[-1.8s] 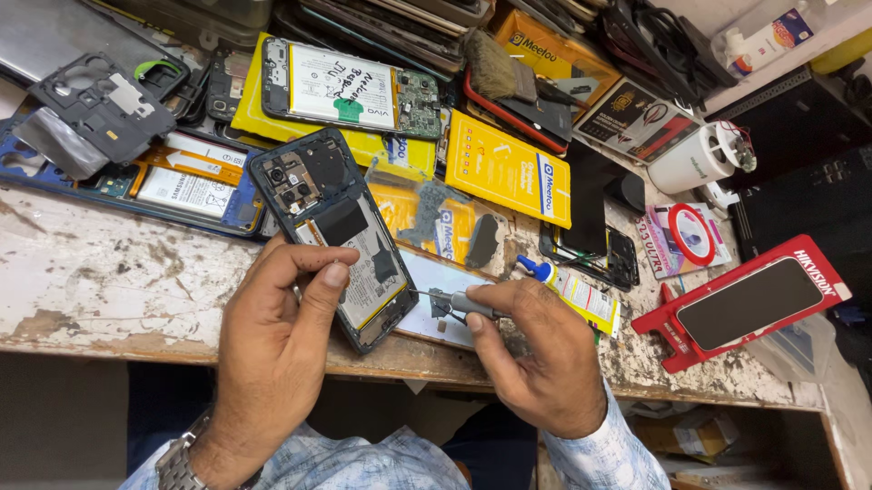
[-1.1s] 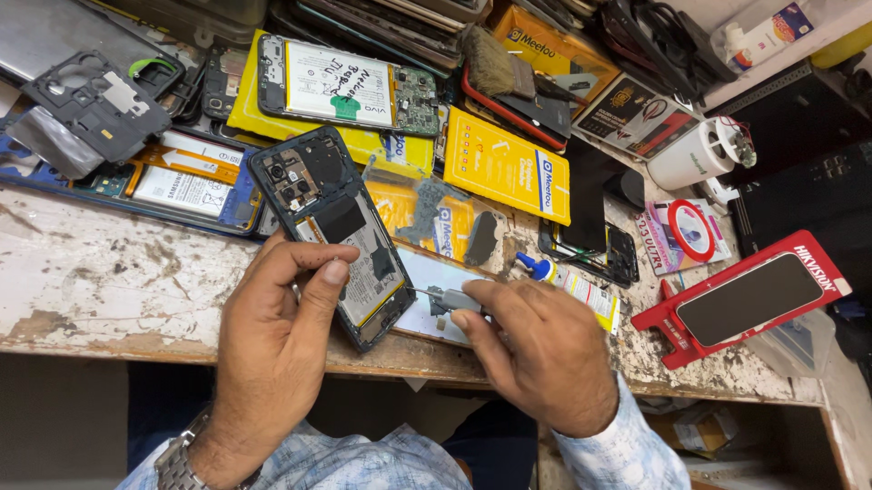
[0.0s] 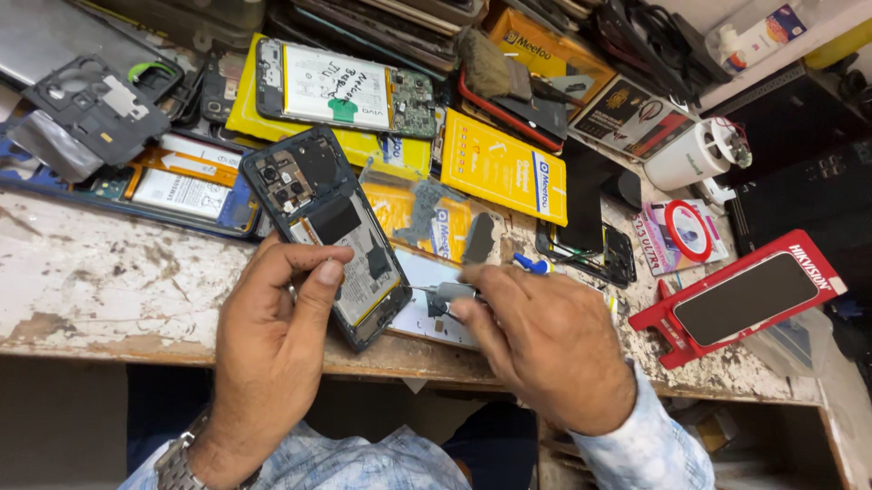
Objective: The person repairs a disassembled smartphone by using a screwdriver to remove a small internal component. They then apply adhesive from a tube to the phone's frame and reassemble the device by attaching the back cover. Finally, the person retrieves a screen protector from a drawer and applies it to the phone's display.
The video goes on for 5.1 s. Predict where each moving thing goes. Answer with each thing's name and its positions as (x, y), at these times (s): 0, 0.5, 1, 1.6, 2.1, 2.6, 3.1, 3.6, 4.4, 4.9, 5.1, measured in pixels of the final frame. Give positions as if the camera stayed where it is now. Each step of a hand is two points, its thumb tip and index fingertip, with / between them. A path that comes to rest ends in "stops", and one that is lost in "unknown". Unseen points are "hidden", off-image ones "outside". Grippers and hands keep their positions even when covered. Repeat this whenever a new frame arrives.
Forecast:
opened dark blue smartphone: (327, 237) (330, 235) (325, 234) (330, 239) (329, 241) (329, 243) (332, 249) stops
grey precision screwdriver: (456, 293) (458, 293) (455, 287) (471, 285) (408, 283) (412, 281) (416, 269) (402, 224) (390, 220) (376, 222) (344, 213)
left hand: (333, 268)/(345, 261) (337, 267)/(349, 260) (333, 266)/(346, 258) (334, 269)/(347, 261) (335, 274)/(347, 263) (338, 274)/(347, 266) (343, 278)/(349, 246) (342, 287)/(352, 243) stops
right hand: (459, 309)/(472, 282) (458, 310)/(470, 278) (453, 297)/(479, 278) (469, 300)/(479, 275) (407, 300)/(416, 265) (412, 296)/(419, 265) (423, 285)/(432, 255) (406, 242)/(410, 208) (395, 242)/(395, 205) (378, 238)/(377, 205) (378, 248)/(361, 215)

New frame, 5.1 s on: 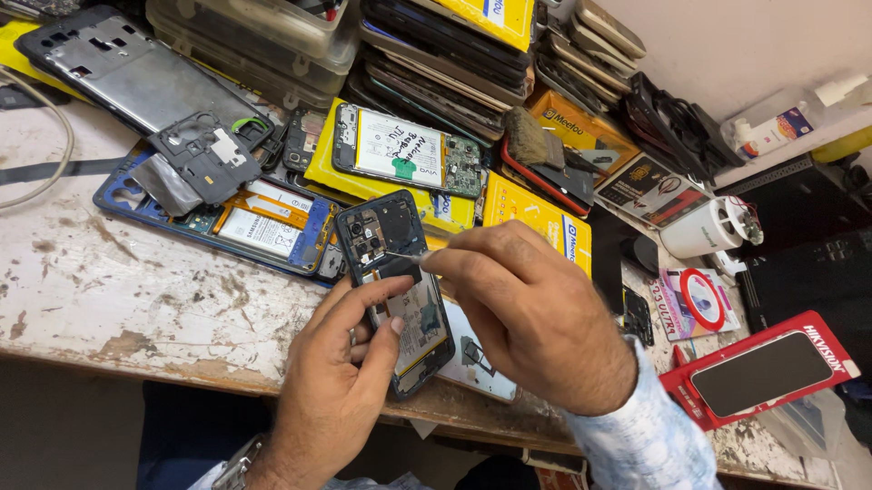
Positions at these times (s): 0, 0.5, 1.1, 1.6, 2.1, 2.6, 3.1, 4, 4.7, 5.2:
opened dark blue smartphone: (394, 290) (395, 289) (393, 291) (391, 293) (380, 275) (379, 276) (370, 278) (375, 292) (387, 310) (405, 328)
grey precision screwdriver: (426, 260) (440, 253) (424, 259) (436, 262) (431, 266) (470, 272) (573, 368) hidden hidden (578, 383)
black SIM tray: (477, 358) (477, 358) (477, 358) (477, 358) (477, 358) (477, 358) (477, 358) hidden (501, 304) (426, 335)
left hand: (398, 323)/(412, 285) (396, 320)/(409, 284) (393, 325)/(407, 288) (391, 327)/(402, 290) (387, 320)/(392, 280) (382, 320)/(379, 277) (368, 312)/(360, 271) (363, 318)/(365, 274) (391, 321)/(399, 303) (417, 336)/(415, 331)
right hand: (450, 292)/(442, 263) (442, 261)/(476, 255) (436, 262)/(484, 264) (447, 290)/(448, 253) (411, 247)/(457, 233) (435, 286)/(454, 252) (560, 372)/(579, 372) (491, 376)/(476, 361) (510, 313)/(506, 309) (442, 342)/(442, 333)

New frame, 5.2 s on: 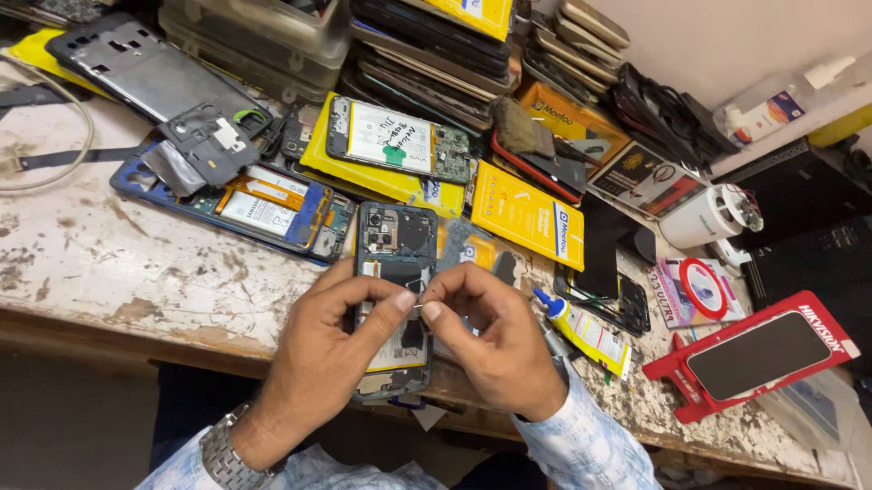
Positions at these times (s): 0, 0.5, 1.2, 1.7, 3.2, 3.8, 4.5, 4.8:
small red SIM card: hidden hidden (515, 283) (419, 292) (418, 292) (410, 294) (416, 293) (409, 295)
right hand: (429, 312)/(430, 305) (598, 295)/(604, 276) (521, 292)/(521, 280) (430, 297)/(429, 288) (425, 298)/(423, 293) (421, 298)/(422, 295) stops

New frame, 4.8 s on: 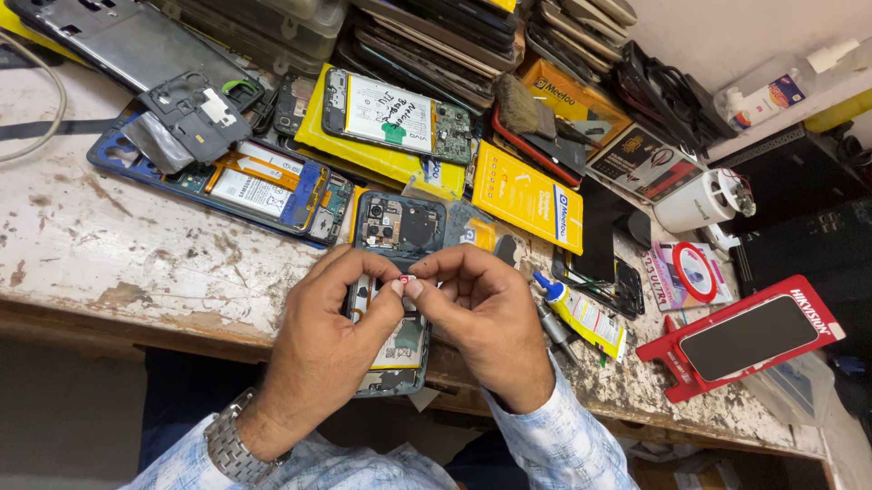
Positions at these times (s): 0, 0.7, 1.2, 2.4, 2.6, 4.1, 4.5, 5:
opened dark blue smartphone: (392, 294) (396, 296) (387, 297) (391, 298) (391, 298) (426, 376) (432, 373) (415, 383)
black SIM tray: (409, 299) (414, 300) (406, 299) (407, 297) (405, 301) (520, 367) (517, 346) (515, 325)
small red SIM card: (405, 279) (418, 275) (464, 268) (407, 277) (402, 282) hidden hidden hidden
left hand: (398, 287)/(391, 284) (402, 291)/(400, 282) (390, 282)/(387, 285) (394, 287)/(391, 281) (391, 293)/(387, 286) (381, 427)/(417, 402) (389, 420)/(418, 399) (399, 409)/(420, 392)
right hand: (413, 288)/(417, 278) (429, 283)/(425, 281) (471, 271)/(467, 243) (418, 280)/(417, 270) (411, 287)/(414, 271) (533, 379)/(534, 357) (531, 377)/(531, 350) (515, 347)/(547, 314)

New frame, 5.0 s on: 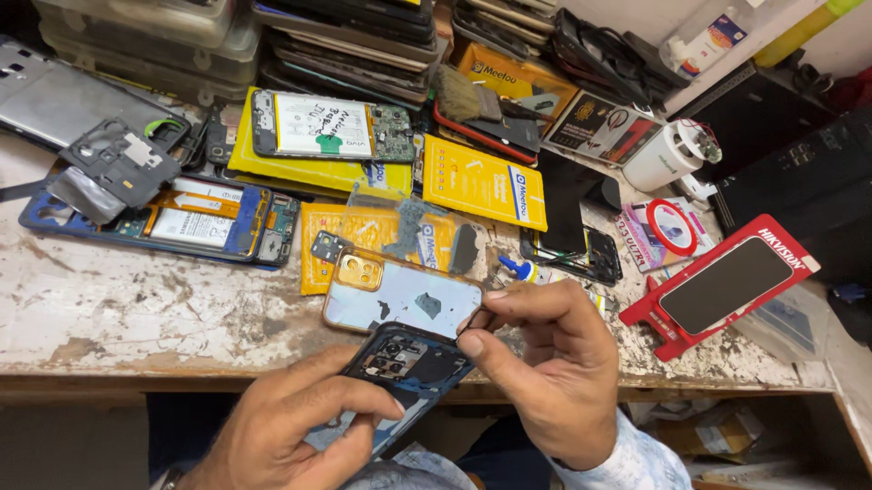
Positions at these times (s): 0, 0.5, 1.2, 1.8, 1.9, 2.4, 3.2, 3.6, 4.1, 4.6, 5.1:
opened dark blue smartphone: (381, 397) (385, 391) (371, 390) (355, 435) (354, 436) (357, 438) (345, 438) (347, 430) (287, 349) (284, 308) (284, 312)
black SIM tray: (470, 324) (472, 309) (499, 290) (427, 356) (425, 356) (412, 366) (387, 378) hidden hidden hidden hidden
left hand: (369, 427)/(385, 406) (369, 418)/(386, 399) (329, 418)/(339, 386) (318, 463)/(385, 416) (318, 458)/(397, 399) (319, 463)/(396, 403) (306, 456)/(394, 393) (307, 448)/(375, 403) (282, 330)/(292, 295) (276, 306)/(277, 273) (277, 308)/(275, 273)
right hand: (475, 345)/(499, 307) (467, 329)/(493, 297) (489, 302)/(533, 264) (414, 390)/(462, 320) (413, 386)/(459, 321) (411, 383)/(449, 316) (393, 391)/(420, 349) (414, 433)/(390, 376) (497, 308)/(497, 291) (452, 333)/(469, 267) (440, 315)/(453, 262)

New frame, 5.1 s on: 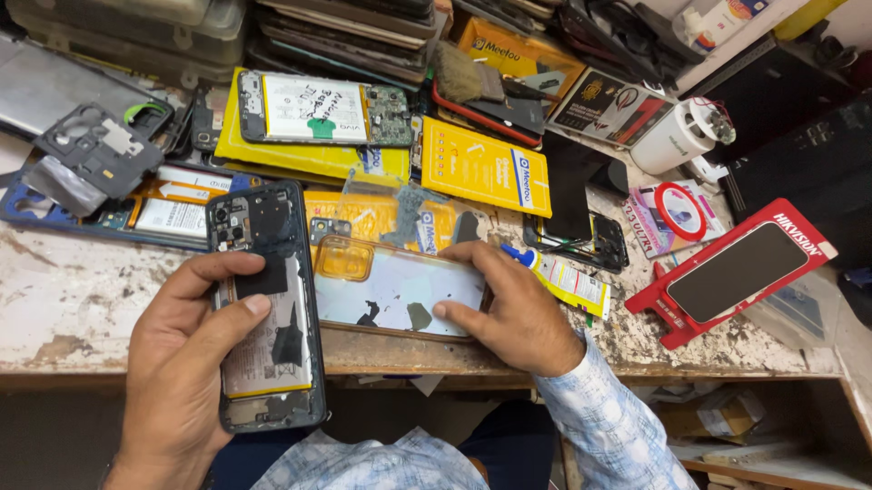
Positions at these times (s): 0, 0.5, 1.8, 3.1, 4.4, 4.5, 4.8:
opened dark blue smartphone: (266, 308) (238, 309) (280, 291) (233, 303) (250, 312) stops
pale blue phone in gold-edged case: (399, 289) (400, 281) (528, 294) (499, 293) stops
broad dark grey fragment: (418, 316) (426, 295) (426, 295) (394, 294) (232, 325) stops
small black fragment: (367, 320) hidden (382, 298) (382, 298) (382, 298) (382, 298) hidden
left hand: (258, 304)/(256, 266) (224, 312)/(222, 270) (277, 294)/(264, 243) (181, 313)/(211, 264) (191, 314)/(224, 260) stops
right hand: (436, 308)/(450, 251) (470, 302)/(469, 284) (541, 335)/(565, 314) (418, 301)/(433, 294) (395, 319)/(398, 295) (385, 322)/(392, 294) (361, 312)/(364, 291)

